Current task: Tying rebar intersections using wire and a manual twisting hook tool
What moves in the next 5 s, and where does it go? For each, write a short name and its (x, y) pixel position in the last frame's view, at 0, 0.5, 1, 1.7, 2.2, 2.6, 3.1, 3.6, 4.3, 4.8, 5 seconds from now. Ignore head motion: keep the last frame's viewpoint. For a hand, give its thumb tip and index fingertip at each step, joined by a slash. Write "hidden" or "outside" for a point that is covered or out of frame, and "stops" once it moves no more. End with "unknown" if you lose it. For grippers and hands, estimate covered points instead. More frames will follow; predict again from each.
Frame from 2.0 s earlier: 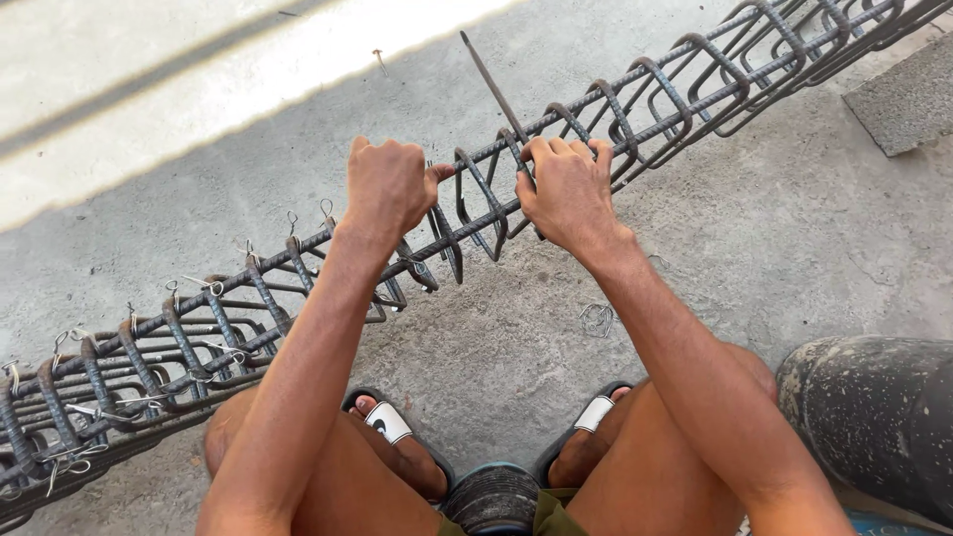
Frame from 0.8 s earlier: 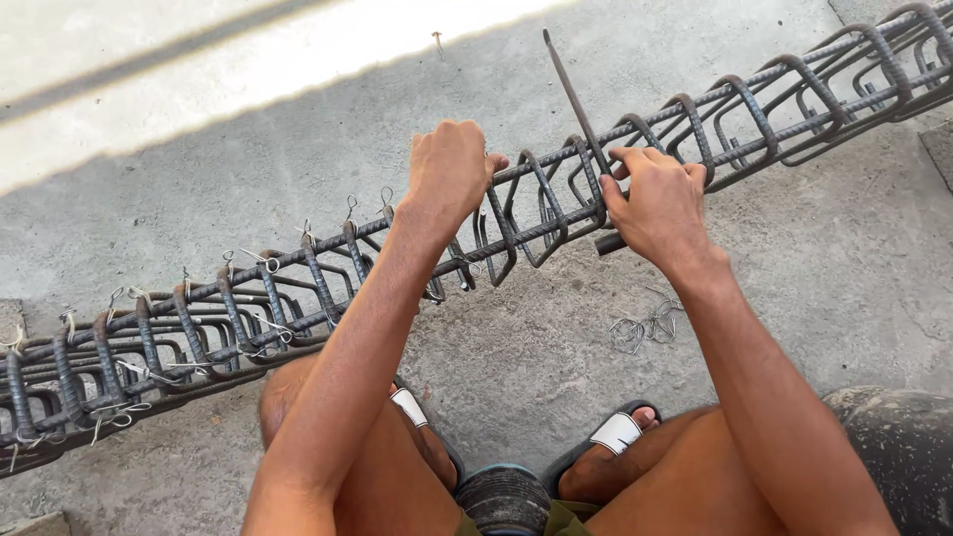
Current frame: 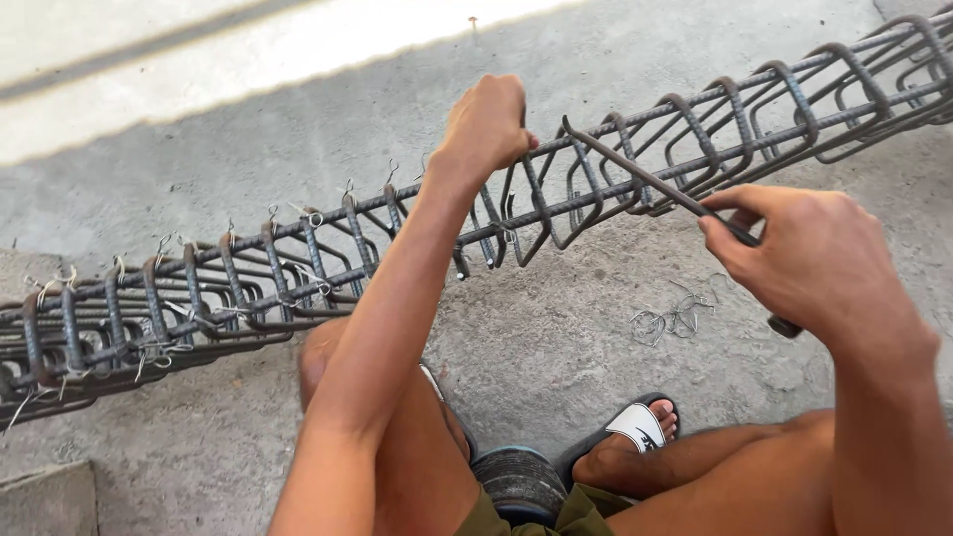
metal twisting hook tool: (691, 204) (638, 247) (619, 233) (625, 233) (613, 244) (616, 243) (619, 243) (623, 244) (610, 257) (613, 249) (614, 243)
short piece of tie wire: hidden hidden hidden hidden hidden hidden (512, 148) (519, 150) (524, 159) (528, 154) (532, 148)
left hand: (541, 141)/(519, 140) (514, 129)/(524, 118) (517, 127)/(525, 121) (534, 131)/(522, 117) (512, 126)/(526, 124) (497, 129)/(511, 119) (518, 129)/(501, 136) (517, 131)/(504, 141) (512, 142)/(514, 147) (514, 140)/(513, 145) (518, 133)/(515, 139)
right hand: (710, 230)/(713, 214) (652, 265)/(652, 248) (640, 244)/(630, 245) (646, 252)/(659, 253) (654, 276)/(653, 270) (635, 266)/(657, 276) (643, 264)/(663, 278) (653, 269)/(635, 293) (641, 275)/(607, 289) (650, 271)/(617, 288) (652, 267)/(619, 284)

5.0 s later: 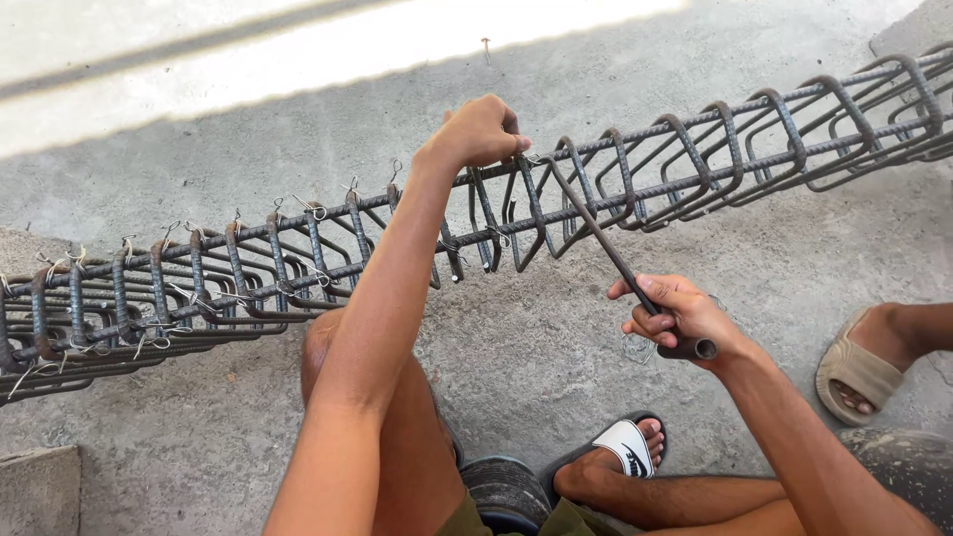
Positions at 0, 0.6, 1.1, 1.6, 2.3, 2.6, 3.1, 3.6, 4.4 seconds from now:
metal twisting hook tool: (610, 253) (640, 208) (625, 195) (619, 185) (645, 178) (615, 203) (630, 181) (598, 147) (539, 197)
short piece of tie wire: (535, 159) hidden hidden hidden (524, 163) (520, 157) (528, 170) (473, 145) (501, 163)
left hand: (522, 144)/(518, 150) (548, 174)/(509, 157) (546, 158)/(502, 145) (530, 159)/(508, 152) (523, 148)/(514, 155) (524, 142)/(515, 153) (529, 160)/(523, 160) (482, 105)/(458, 116) (495, 153)/(484, 161)
right hand: (645, 277)/(614, 292) (672, 238)/(635, 248) (650, 216)/(617, 229) (644, 207)/(613, 221) (657, 210)/(632, 224) (632, 226)/(612, 244) (643, 213)/(633, 226) (611, 170)/(604, 137) (555, 222)/(540, 189)

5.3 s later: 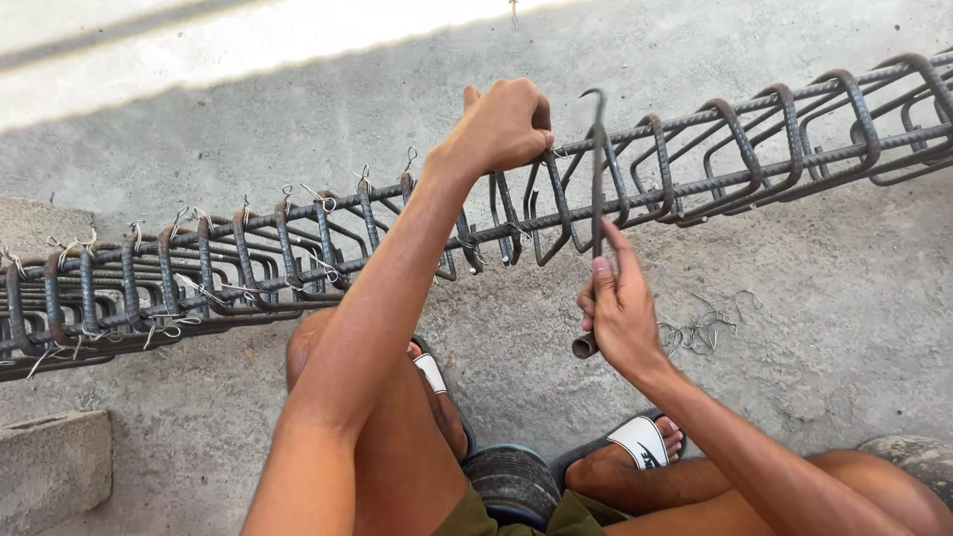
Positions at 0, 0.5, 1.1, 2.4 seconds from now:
metal twisting hook tool: (597, 216) (593, 211) (595, 205) (712, 206)
short piece of tie wire: (552, 150) (550, 150) (555, 150) (501, 164)
left hand: (546, 138)/(542, 144) (540, 138)/(539, 145) (545, 131)/(538, 146) (617, 332)/(623, 319)
right hand: (596, 261)/(599, 218) (594, 254)/(587, 233) (614, 235)/(601, 234) (725, 247)/(710, 223)

